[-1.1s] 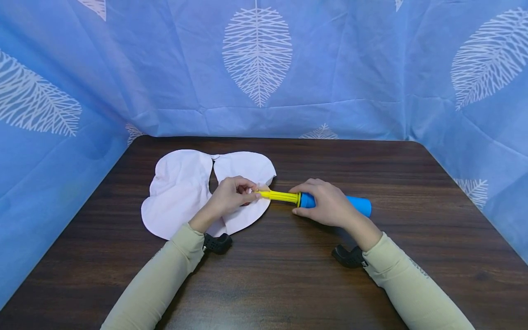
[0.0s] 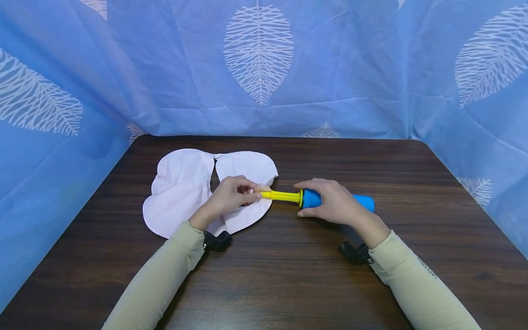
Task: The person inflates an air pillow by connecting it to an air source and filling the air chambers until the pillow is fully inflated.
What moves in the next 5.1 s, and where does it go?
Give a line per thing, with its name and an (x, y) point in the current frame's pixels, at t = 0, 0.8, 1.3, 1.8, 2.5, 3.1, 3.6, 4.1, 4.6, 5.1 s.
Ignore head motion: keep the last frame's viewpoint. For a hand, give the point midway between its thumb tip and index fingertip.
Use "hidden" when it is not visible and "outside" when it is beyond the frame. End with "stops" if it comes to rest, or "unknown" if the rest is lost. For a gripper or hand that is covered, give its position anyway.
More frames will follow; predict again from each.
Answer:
blue and yellow hand pump: (317, 199) (338, 194) (352, 196) (350, 193) (327, 191) (314, 191) (323, 193) (341, 194) (344, 194) (322, 191)
right hand: (302, 200) (347, 196) (374, 197) (380, 195) (350, 191) (328, 191) (343, 192) (369, 193) (373, 194) (341, 190)

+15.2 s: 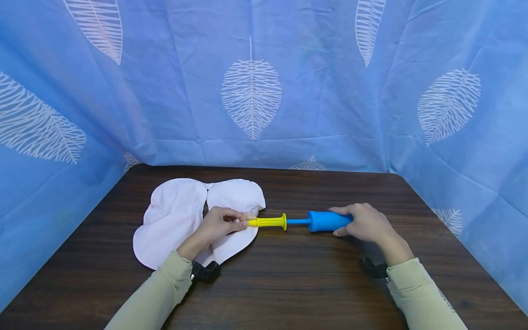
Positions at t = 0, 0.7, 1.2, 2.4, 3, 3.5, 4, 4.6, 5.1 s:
blue and yellow hand pump: (314, 221) (300, 223) (312, 222) (301, 220) (301, 221) (325, 218) (312, 218) (299, 220) (316, 218)
right hand: (337, 221) (317, 222) (333, 221) (319, 218) (319, 219) (352, 217) (334, 217) (315, 218) (339, 217)

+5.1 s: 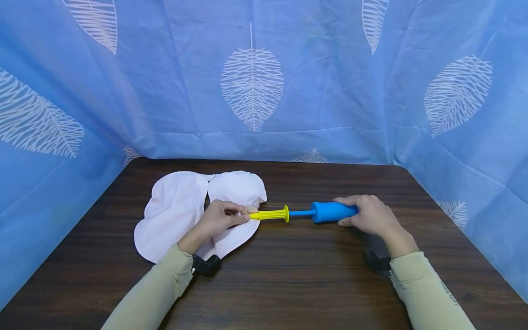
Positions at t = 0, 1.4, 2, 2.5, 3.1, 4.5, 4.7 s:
blue and yellow hand pump: (318, 212) (302, 215) (319, 213) (325, 212) (308, 214) (297, 219) (297, 219)
left hand: (253, 216) (254, 217) (253, 216) (252, 216) (252, 217) (245, 224) (245, 223)
right hand: (342, 210) (318, 213) (343, 210) (353, 210) (328, 212) (317, 217) (317, 217)

